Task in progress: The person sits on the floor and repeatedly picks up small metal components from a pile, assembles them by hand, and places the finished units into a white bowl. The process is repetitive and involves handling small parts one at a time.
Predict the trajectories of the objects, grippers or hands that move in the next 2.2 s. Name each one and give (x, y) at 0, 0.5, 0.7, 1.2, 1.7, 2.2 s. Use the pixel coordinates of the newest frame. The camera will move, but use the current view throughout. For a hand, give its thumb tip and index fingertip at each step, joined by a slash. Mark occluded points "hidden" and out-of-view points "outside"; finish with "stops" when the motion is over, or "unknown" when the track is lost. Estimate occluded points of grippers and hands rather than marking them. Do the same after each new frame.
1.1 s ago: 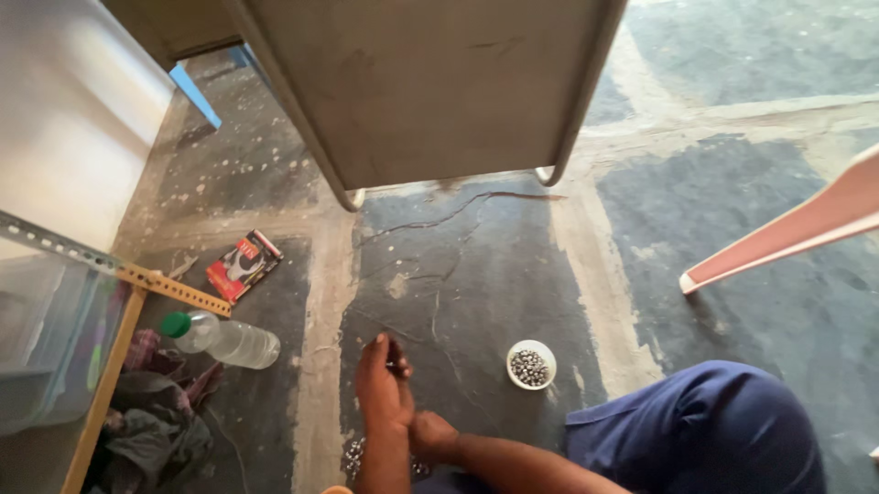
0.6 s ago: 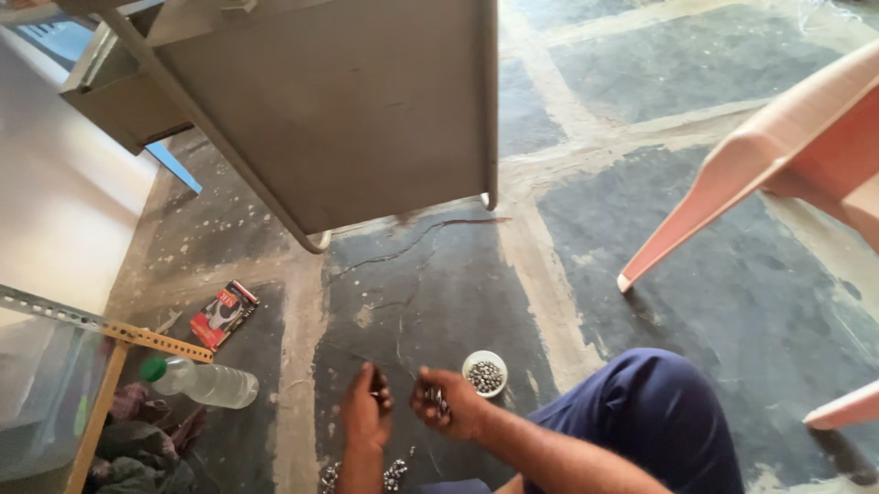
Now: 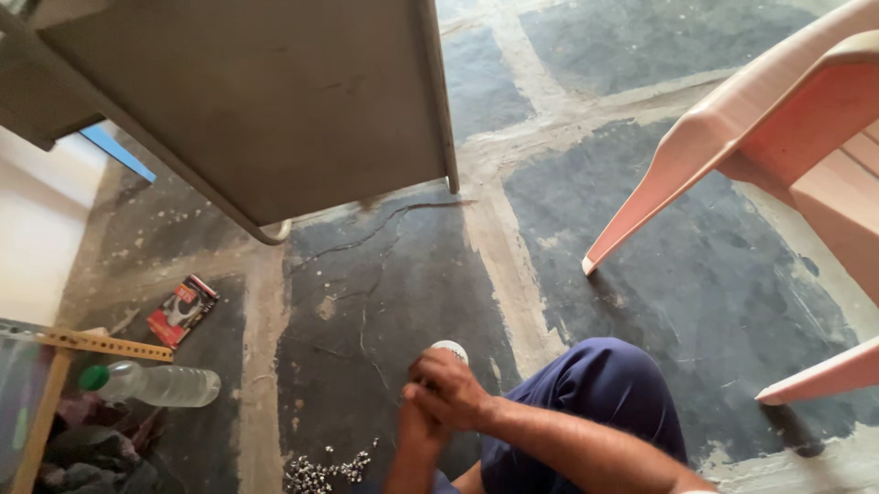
handful of small metal components: (424, 399) (431, 395) (431, 395) (438, 401) (446, 380) (444, 383)
left hand: (416, 369)/(430, 372) (426, 374)/(438, 372) (423, 377)/(439, 377) (432, 377)/(448, 378) (439, 382)/(446, 383) (443, 386)/(441, 379)
right hand: (409, 393)/(418, 382) (465, 367)/(456, 349) (452, 375)/(451, 362) (443, 392)/(441, 376) (453, 384)/(451, 374) (453, 385)/(448, 378)

